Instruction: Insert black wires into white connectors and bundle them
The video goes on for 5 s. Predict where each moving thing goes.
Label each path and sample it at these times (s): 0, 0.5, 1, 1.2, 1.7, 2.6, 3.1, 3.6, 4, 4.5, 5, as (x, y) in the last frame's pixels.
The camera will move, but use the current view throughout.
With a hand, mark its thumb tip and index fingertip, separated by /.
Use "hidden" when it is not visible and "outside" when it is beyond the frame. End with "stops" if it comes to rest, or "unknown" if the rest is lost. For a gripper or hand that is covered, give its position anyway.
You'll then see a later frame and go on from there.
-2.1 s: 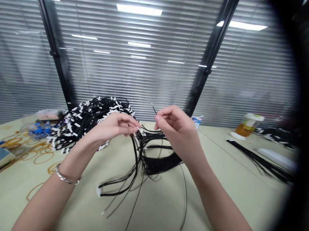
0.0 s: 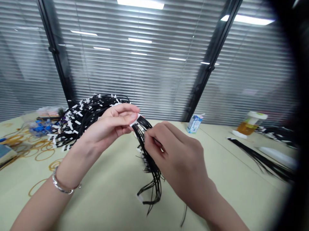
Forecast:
black wire harness with white connectors: (150, 155) (150, 156) (151, 156) (144, 141) (89, 110) (139, 154) (148, 151) (155, 153) (156, 161) (155, 157) (154, 157)
single black wire: hidden hidden hidden hidden hidden hidden (171, 108) (158, 128) (151, 126) stops
single black wire: (185, 214) (185, 214) (185, 214) (185, 214) (185, 214) (189, 190) (164, 183) stops
left hand: (138, 116)/(137, 111) (139, 117)/(138, 112) (141, 118)/(138, 113) (130, 108)/(128, 101) (70, 85)/(64, 79) (136, 113)/(134, 107) (140, 114)/(139, 110) (145, 116)/(143, 115) stops
right hand: (163, 145)/(154, 151) (161, 142)/(151, 146) (153, 135)/(150, 141) (148, 128)/(145, 129) (162, 136)/(160, 137) (161, 142)/(164, 141) (186, 102)/(185, 101) (168, 137)/(156, 135) (158, 133)/(151, 130) (166, 137)/(155, 135) (163, 139)/(155, 137)

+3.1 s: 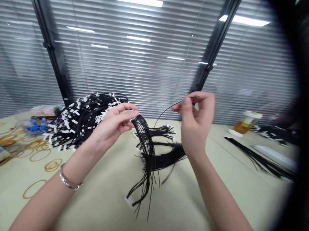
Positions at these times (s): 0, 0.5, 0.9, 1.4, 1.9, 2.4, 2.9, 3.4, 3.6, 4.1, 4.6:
black wire harness with white connectors: (148, 151) (155, 153) (156, 161) (155, 157) (154, 157) (151, 157) (148, 156) (147, 155) (145, 152) (146, 152) (146, 154)
single black wire: (171, 107) (159, 128) (151, 126) (152, 126) (150, 128) (149, 128) (144, 127) stops
left hand: (140, 113)/(138, 109) (145, 115)/(142, 114) (146, 116)/(142, 114) (146, 115)/(143, 114) (146, 116)/(143, 115) (147, 115)/(142, 114) (144, 114)/(140, 112) (142, 112)/(137, 111) (141, 111)/(137, 111) (142, 114)/(138, 114) (143, 115)/(141, 116)
right hand: (186, 101)/(186, 100) (169, 137)/(157, 135) (158, 133)/(150, 130) (166, 137)/(155, 135) (163, 138)/(155, 137) (154, 132)/(154, 144) (154, 134)/(147, 138) (153, 135)/(141, 134) (150, 132)/(144, 135) (150, 132)/(145, 133) (149, 132)/(144, 132)

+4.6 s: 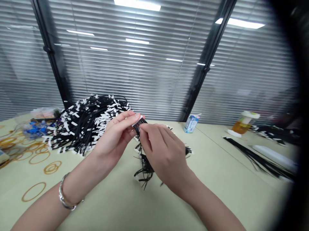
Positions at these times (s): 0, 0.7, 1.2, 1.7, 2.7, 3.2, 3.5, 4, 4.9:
black wire harness with white connectors: (144, 154) (141, 155) (154, 139) (121, 126) (109, 136) (110, 150) (110, 161) (112, 167) (113, 168)
single black wire: hidden hidden hidden hidden (135, 149) (157, 111) (150, 122) (152, 130) (151, 133)
left hand: (141, 116)/(138, 118) (141, 114)/(138, 117) (141, 109)/(144, 106) (99, 96)/(106, 95) (122, 100)/(126, 100) (139, 114)/(124, 112) (143, 124)/(130, 123) (141, 127)/(129, 128) (139, 131)/(130, 128)
right hand: (147, 133)/(141, 133) (142, 130)/(147, 116) (144, 120)/(141, 124) (128, 133)/(124, 145) (136, 151)/(139, 152) (159, 114)/(157, 116) (155, 127)/(152, 130) (156, 132)/(159, 141) (156, 132)/(155, 142)

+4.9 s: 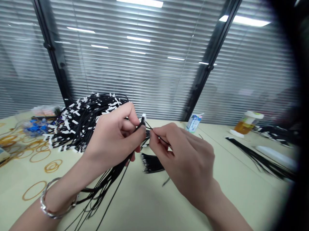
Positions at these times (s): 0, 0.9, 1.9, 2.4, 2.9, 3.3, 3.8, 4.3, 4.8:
black wire harness with white connectors: (116, 171) (117, 175) (122, 175) (125, 176) (125, 176) (124, 171) (124, 174) stops
single black wire: (155, 133) (156, 139) (165, 144) (170, 148) (169, 148) (165, 138) stops
left hand: (143, 131)/(133, 128) (145, 135)/(134, 131) (147, 137)/(138, 138) (147, 137)/(139, 144) (149, 138)/(139, 146) (143, 127)/(136, 130) (147, 129)/(137, 131) (147, 129)/(136, 132) (148, 131)/(138, 133)
right hand: (160, 132)/(160, 143) (158, 134)/(161, 150) (160, 139)/(163, 151) (163, 142)/(168, 153) (159, 139)/(165, 146) (162, 136)/(161, 143) (162, 135)/(161, 136) (164, 134)/(161, 135) (164, 133)/(162, 135)

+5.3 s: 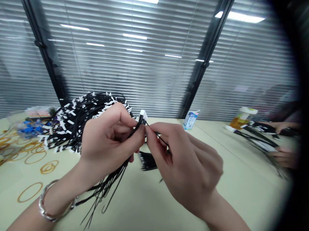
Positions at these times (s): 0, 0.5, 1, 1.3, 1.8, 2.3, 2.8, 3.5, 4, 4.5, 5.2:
black wire harness with white connectors: (117, 172) (118, 171) (118, 172) (125, 163) (132, 160) (146, 162) (147, 167) (147, 165) (150, 166) (145, 164) (147, 153)
single black wire: (157, 135) (157, 136) (157, 136) (167, 136) (170, 134) (166, 135) (167, 128) (167, 134) (157, 127) (148, 126) (143, 118)
left hand: (142, 130)/(130, 132) (144, 134)/(132, 136) (142, 130)/(132, 135) (148, 129)/(145, 122) (140, 115)/(140, 126) (144, 117)/(154, 112) (144, 113)/(150, 113) (144, 114)/(151, 114) (145, 117)/(149, 113) (144, 117)/(145, 114) (138, 117)/(135, 115)
right hand: (156, 130)/(153, 132) (156, 135)/(153, 135) (158, 130)/(153, 135) (163, 125)/(160, 133) (162, 124)/(168, 136) (159, 126)/(161, 141) (161, 128)/(160, 137) (166, 132)/(157, 134) (166, 134)/(157, 147) (152, 134)/(149, 132) (147, 122)/(144, 121)

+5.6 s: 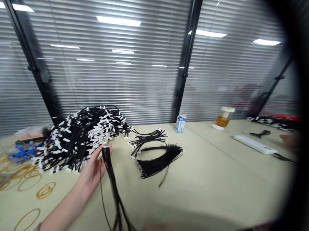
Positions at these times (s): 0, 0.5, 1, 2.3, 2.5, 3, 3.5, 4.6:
black wire harness with white connectors: (114, 187) (112, 198) (115, 206) (117, 208) (117, 208) (118, 208) (122, 210) (129, 214)
single black wire: (165, 175) (153, 174) (129, 169) (129, 176) (129, 176) (153, 177) stops
left hand: (105, 149)/(107, 144) (121, 167)/(122, 164) (122, 168)/(122, 168) (121, 167)/(121, 167) (122, 167)/(122, 168) (122, 168)/(122, 169) (123, 170)/(122, 169) (123, 172)/(120, 172)

